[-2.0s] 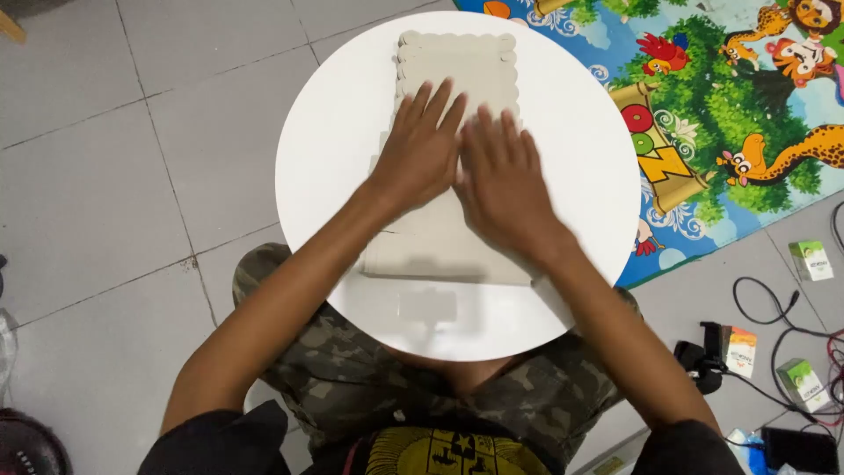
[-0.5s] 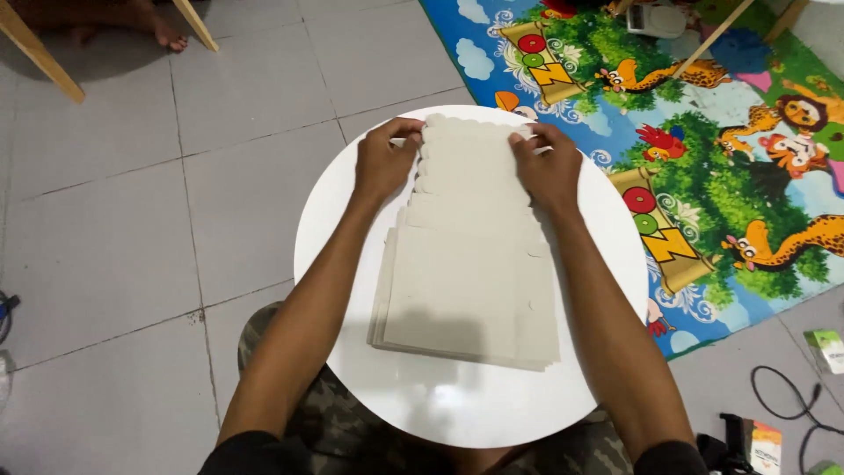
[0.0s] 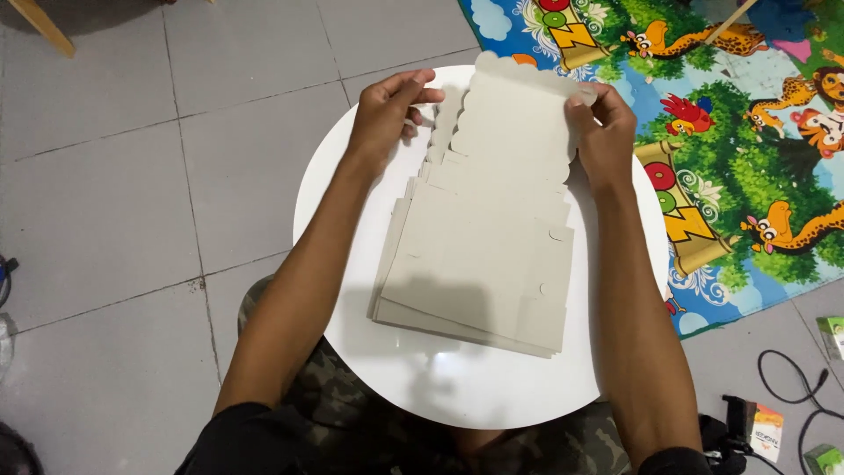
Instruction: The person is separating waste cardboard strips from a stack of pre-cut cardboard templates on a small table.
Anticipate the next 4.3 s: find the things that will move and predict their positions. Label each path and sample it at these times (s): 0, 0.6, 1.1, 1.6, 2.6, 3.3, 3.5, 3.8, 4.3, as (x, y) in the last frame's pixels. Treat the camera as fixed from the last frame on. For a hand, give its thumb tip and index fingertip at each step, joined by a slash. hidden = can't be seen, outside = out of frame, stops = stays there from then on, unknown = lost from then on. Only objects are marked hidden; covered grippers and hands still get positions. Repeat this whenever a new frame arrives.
stack of grey pre-cut cardboard templates: (483, 211) (488, 209) (501, 217) (505, 216) (505, 224) (502, 221) stops
left hand: (428, 76)/(435, 77) (454, 138)/(435, 120) (447, 125)/(439, 112) (463, 112)/(455, 79) (464, 112)/(462, 85) (454, 104)/(451, 56) (443, 86)/(456, 64) (444, 99)/(452, 65) (442, 103)/(448, 57)
right hand: (573, 101)/(570, 95) (587, 98)/(592, 80) (553, 119)/(560, 96) (504, 110)/(543, 68) (524, 119)/(543, 82) (529, 97)/(536, 92) (527, 113)/(539, 103) (530, 120)/(535, 89) (519, 119)/(537, 64)

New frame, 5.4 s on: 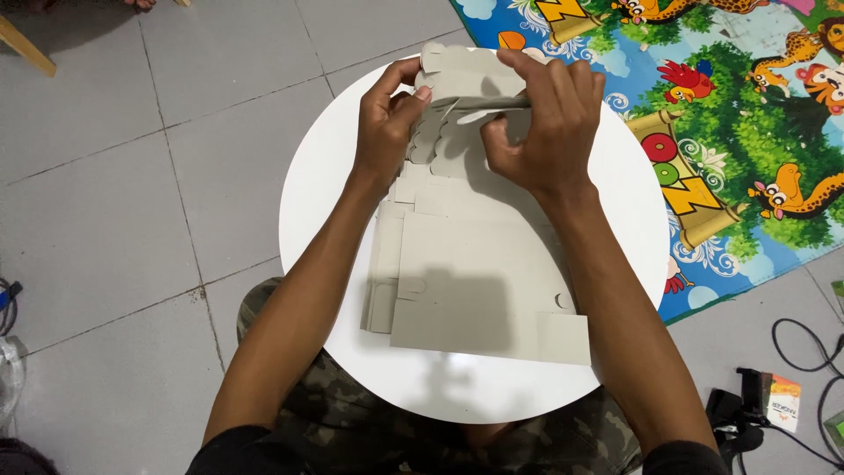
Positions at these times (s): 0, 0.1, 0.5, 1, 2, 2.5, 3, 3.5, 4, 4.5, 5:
stack of grey pre-cut cardboard templates: (484, 215) (485, 215) (484, 216) (483, 216) (480, 216) (482, 218) (481, 215) (484, 215) (485, 221) (488, 223) (484, 291)
left hand: (427, 92)/(438, 70) (427, 95)/(438, 72) (425, 97)/(438, 72) (412, 72)/(436, 68) (417, 104)/(438, 70) (413, 85)/(442, 76) (413, 78)/(435, 106) (425, 96)/(417, 119) (422, 109)/(445, 99) (420, 109)/(441, 80) (428, 193)/(449, 163)
right hand: (505, 114)/(504, 56) (500, 113)/(507, 45) (500, 109)/(499, 53) (498, 114)/(502, 93) (497, 112)/(496, 80) (497, 113)/(500, 77) (494, 115)/(495, 79) (493, 119)/(492, 87) (496, 118)/(494, 82) (484, 112)/(500, 45) (471, 183)/(483, 135)

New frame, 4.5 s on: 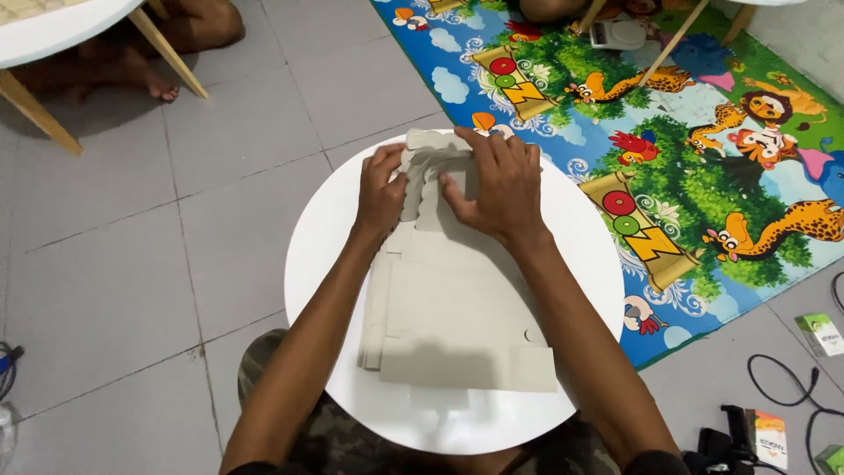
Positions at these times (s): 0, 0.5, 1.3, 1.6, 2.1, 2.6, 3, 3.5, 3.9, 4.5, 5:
stack of grey pre-cut cardboard templates: (463, 267) (464, 326) (466, 375) (467, 375) (468, 375) (477, 361) (474, 361) (471, 363) (454, 321) (448, 309) (448, 308)
left hand: (403, 177)/(419, 155) (412, 244)/(429, 219) (406, 282)/(418, 265) (406, 273)/(417, 265) (401, 270)/(419, 264) (420, 217)/(441, 196) (435, 211)/(453, 206) (420, 262)/(418, 244) (428, 219)/(427, 199) (430, 188)/(432, 180) (435, 175)/(434, 177)
right hand: (452, 179)/(459, 131) (446, 234)/(454, 196) (447, 275)/(470, 258) (449, 271)/(470, 252) (449, 269)/(466, 250) (439, 257)/(457, 237) (438, 259)/(456, 242) (435, 261)/(454, 244) (439, 224)/(457, 206) (448, 214)/(445, 203) (447, 214)/(451, 204)

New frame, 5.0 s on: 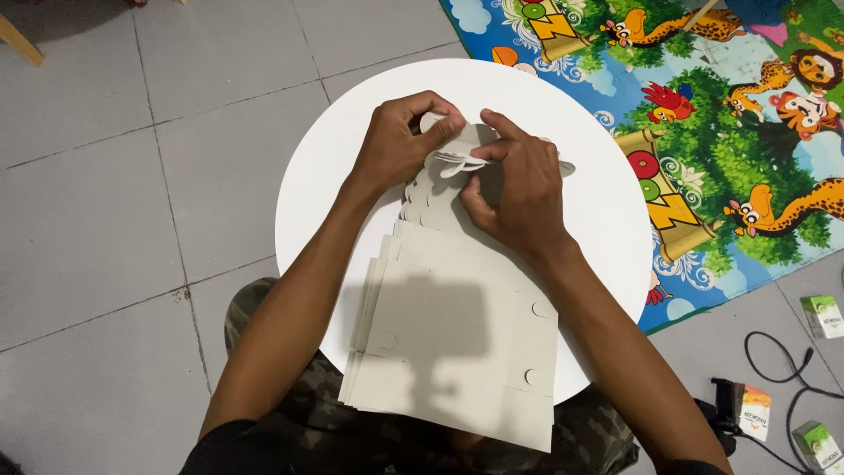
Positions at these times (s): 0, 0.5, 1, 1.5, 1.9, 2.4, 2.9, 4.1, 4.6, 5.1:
left hand: (464, 119)/(461, 121) (432, 101)/(457, 130) (437, 94)/(437, 124) (437, 108)/(443, 107) (451, 111)/(453, 131) (458, 128)/(458, 133) (445, 110)/(440, 126) (440, 142)/(441, 148) (433, 149)/(445, 139) (432, 149)/(442, 138)
right hand: (475, 169)/(481, 158) (472, 172)/(477, 150) (474, 167)/(474, 144) (465, 172)/(486, 139) (445, 182)/(483, 143) (487, 171)/(505, 141) (516, 154)/(536, 131) (495, 150)/(528, 143) (483, 151)/(514, 143) (481, 152)/(515, 140)

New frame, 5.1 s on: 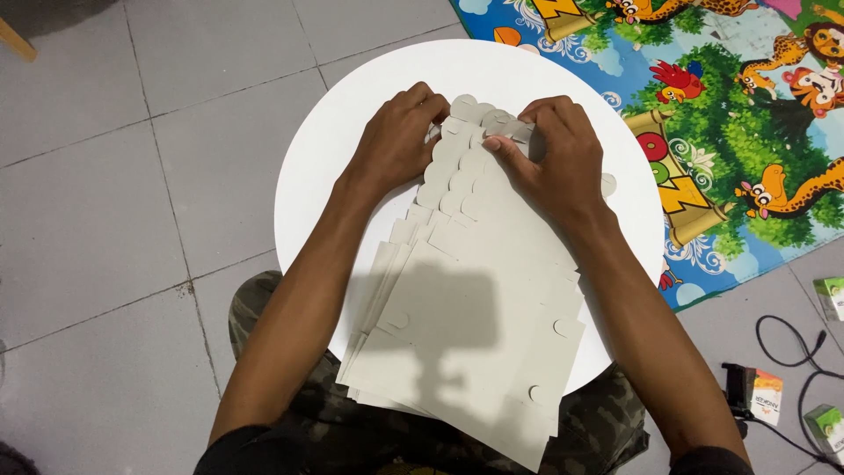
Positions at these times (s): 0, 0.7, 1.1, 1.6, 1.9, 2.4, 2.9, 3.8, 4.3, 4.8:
left hand: (433, 135)/(443, 124) (434, 104)/(452, 111) (431, 148)/(441, 136) (460, 143)/(457, 136) (474, 128)/(480, 105) (462, 125)/(465, 118) (455, 86)/(469, 109) (461, 141)/(457, 143) (474, 111)/(468, 118) (466, 89)/(469, 138)
right hand: (485, 136)/(520, 123) (490, 144)/(537, 125) (487, 143)/(529, 106) (485, 135)/(517, 100) (486, 137)/(510, 117) (486, 142)/(508, 113) (491, 140)/(526, 126) (493, 135)/(522, 128) (522, 131)/(547, 131) (510, 132)/(541, 131)

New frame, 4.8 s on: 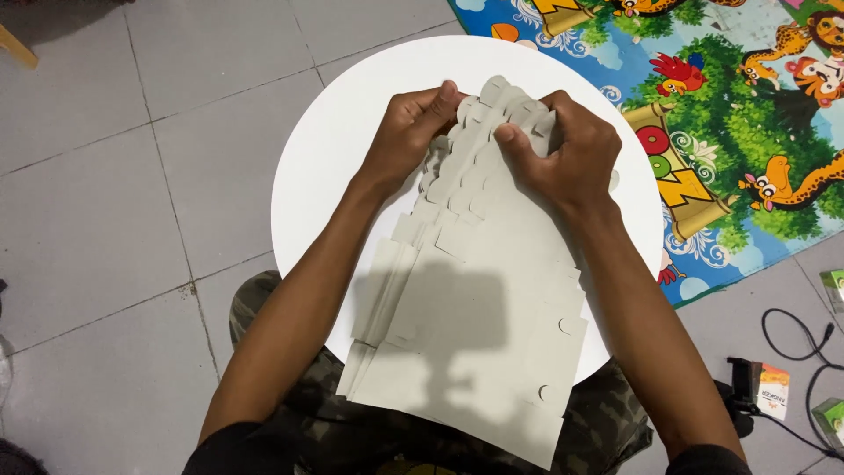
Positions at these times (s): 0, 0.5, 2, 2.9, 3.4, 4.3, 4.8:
left hand: (456, 84)/(461, 134) (447, 145)/(452, 128) (456, 92)/(470, 105) (440, 136)/(450, 136) (451, 80)/(467, 85) (430, 142)/(456, 128) (454, 81)/(473, 89)
right hand: (503, 127)/(535, 125) (510, 125)/(546, 131) (498, 128)/(533, 127) (495, 126)/(523, 93) (497, 128)/(527, 122) stops

